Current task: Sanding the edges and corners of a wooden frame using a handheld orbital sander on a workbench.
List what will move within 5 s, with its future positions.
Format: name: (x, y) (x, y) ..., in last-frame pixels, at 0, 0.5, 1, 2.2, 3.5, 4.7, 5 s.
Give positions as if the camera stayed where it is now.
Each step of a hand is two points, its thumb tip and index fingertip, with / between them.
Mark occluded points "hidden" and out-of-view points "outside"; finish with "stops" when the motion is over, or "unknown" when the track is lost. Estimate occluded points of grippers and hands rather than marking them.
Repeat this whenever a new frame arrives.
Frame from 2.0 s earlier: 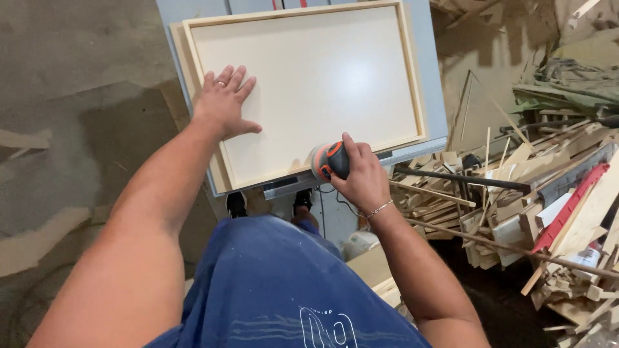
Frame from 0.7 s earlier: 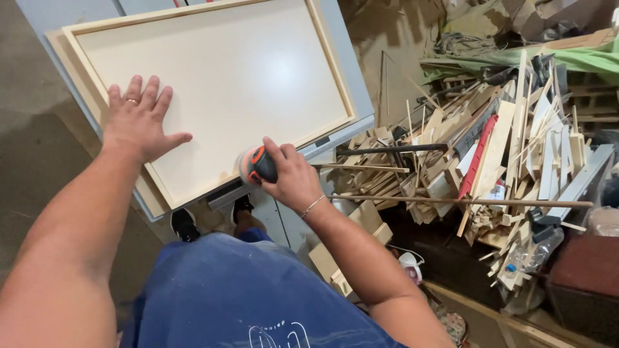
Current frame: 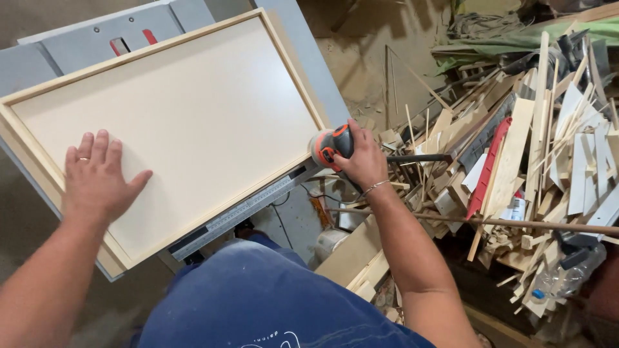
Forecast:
orange and black orbital sander: (332, 147) (324, 114) (295, 66) (235, 3) (290, 47) (324, 146) (297, 161)
left hand: (149, 169)/(115, 138) (214, 165)/(180, 137) (218, 167)/(184, 137) (220, 170)/(184, 132) (217, 165)/(179, 133) (203, 170)/(177, 138) (192, 184)/(178, 143)
right hand: (335, 157)/(349, 120) (328, 129)/(336, 86) (300, 76)/(304, 29) (240, 6)/outside (300, 57)/(294, 8) (328, 159)/(335, 120) (301, 175)/(306, 133)

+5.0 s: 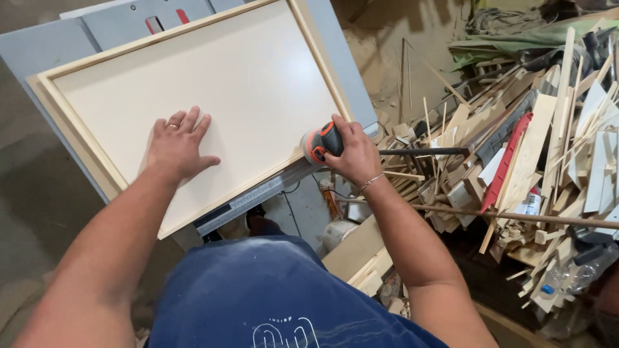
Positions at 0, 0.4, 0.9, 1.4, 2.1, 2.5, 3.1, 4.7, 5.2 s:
orange and black orbital sander: (323, 143) (280, 172) (290, 167) (323, 152) (189, 233) (154, 251) (260, 182) (346, 129) (359, 138)
wooden frame with white panel: (203, 108) (206, 117) (203, 115) (210, 120) (205, 128) (205, 119) (205, 123) (71, 151) (62, 67)
left hand: (220, 161)/(208, 120) (220, 163)/(191, 117) (204, 169)/(188, 117) (190, 179)/(170, 124) (187, 178)/(165, 121) (189, 178)/(166, 125) (191, 172)/(170, 131) (19, 235)/(14, 226) outside
right hand: (326, 158)/(334, 116) (283, 188)/(288, 144) (291, 182)/(303, 141) (325, 161)/(340, 123) (202, 255)/(185, 210) (171, 271)/(141, 229) (262, 196)/(267, 154) (351, 142)/(354, 103) (366, 156)/(371, 111)

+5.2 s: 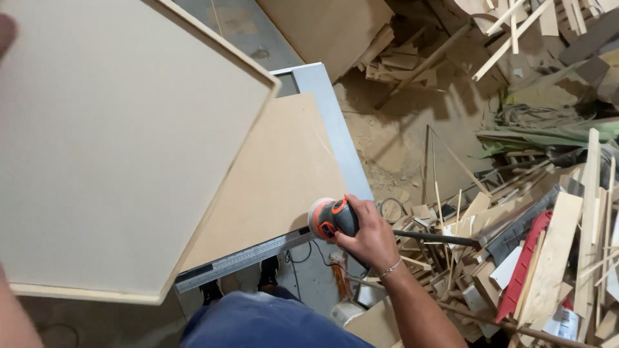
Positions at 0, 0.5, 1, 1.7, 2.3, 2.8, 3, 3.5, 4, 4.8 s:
orange and black orbital sander: (333, 218) (335, 242) (332, 238) (309, 218) (227, 250) (147, 281) (130, 285) (192, 258) (227, 244) (144, 279)
wooden frame with white panel: (97, 140) (228, 163) (220, 170) (218, 179) (210, 176) (208, 179) (204, 180) stops
left hand: (64, 45)/(57, 60) (241, 81)/(226, 91) (246, 110)/(244, 99) (165, 207)/(154, 176) (162, 208)/(153, 177) (163, 208)/(152, 176) (161, 208)/(151, 176) (159, 209)/(149, 176) stops
right hand: (337, 236)/(347, 194) (336, 263)/(355, 224) (330, 255)/(349, 218) (310, 227)/(324, 192) (225, 261)/(241, 224) (145, 298)/(153, 256) (132, 306)/(136, 262) (186, 267)/(208, 230) (224, 253)/(243, 216) (148, 300)/(150, 257)

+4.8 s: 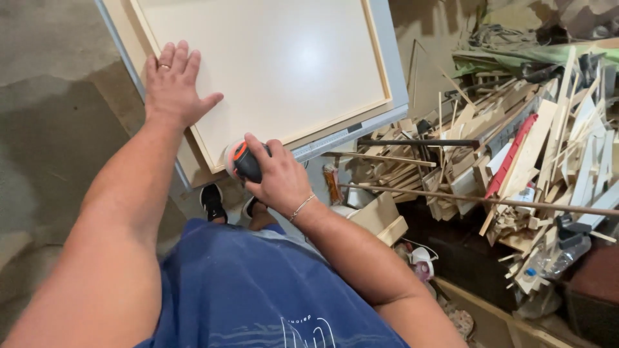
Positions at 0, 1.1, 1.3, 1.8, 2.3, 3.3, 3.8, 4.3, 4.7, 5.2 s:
orange and black orbital sander: (243, 160) (353, 111) (324, 123) (256, 154) (273, 144) (376, 106) (294, 139) (232, 165) (300, 130) (382, 98)
right hand: (247, 181)/(248, 137) (355, 117)/(375, 84) (327, 133)/(342, 95) (255, 176)/(258, 131) (270, 163)/(277, 121) (378, 112)/(399, 80) (292, 155)/(304, 113) (237, 189)/(228, 139) (295, 144)/(309, 105) (382, 107)/(399, 76)

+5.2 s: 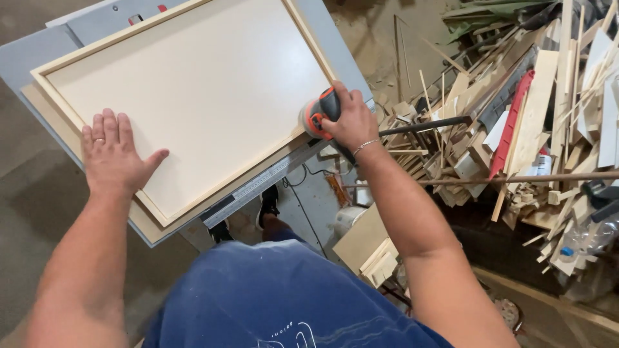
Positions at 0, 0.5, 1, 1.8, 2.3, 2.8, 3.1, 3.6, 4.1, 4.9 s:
orange and black orbital sander: (321, 114) (295, 131) (284, 145) (311, 128) (296, 126) (350, 98) (350, 95) (338, 50) outside outside
wooden frame with white panel: (195, 103) (198, 89) (200, 88) (196, 91) (196, 94) (202, 98) (211, 96) (209, 98) (204, 101) (204, 99)
left hand: (165, 149)/(120, 115) (226, 135)/(197, 105) (235, 125)/(208, 97) (236, 126)/(209, 98) (235, 123)/(208, 97) (248, 116)/(213, 94) (282, 96)/(248, 75) (283, 98)/(249, 76) (283, 102)/(248, 71) (284, 99)/(250, 70)
right hand: (323, 123)/(333, 87) (290, 149)/(297, 109) (283, 164)/(282, 123) (307, 143)/(314, 104) (294, 144)/(301, 106) (349, 110)/(357, 73) (352, 109)/(357, 70) (340, 64)/(343, 22) outside outside

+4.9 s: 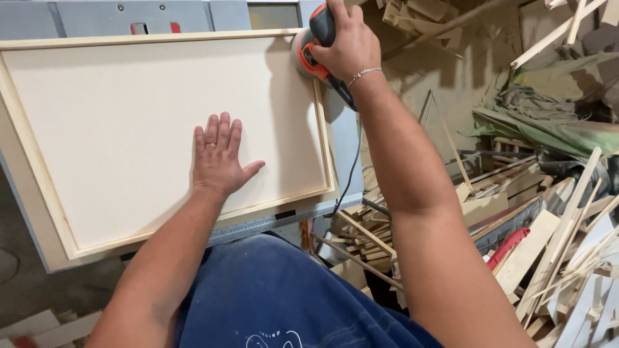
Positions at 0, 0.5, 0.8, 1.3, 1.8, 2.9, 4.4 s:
orange and black orbital sander: (315, 43) (322, 102) (333, 140) (334, 194) (331, 141) (318, 34) (294, 199)
wooden frame with white panel: (170, 135) (176, 136) (179, 135) (180, 137) (179, 138) (176, 142) (166, 147)
right hand: (318, 49)/(327, 3) (323, 115)/(333, 69) (334, 156)/(346, 111) (338, 213)/(349, 173) (331, 155)/(344, 111) (322, 39)/outside (292, 213)/(306, 174)

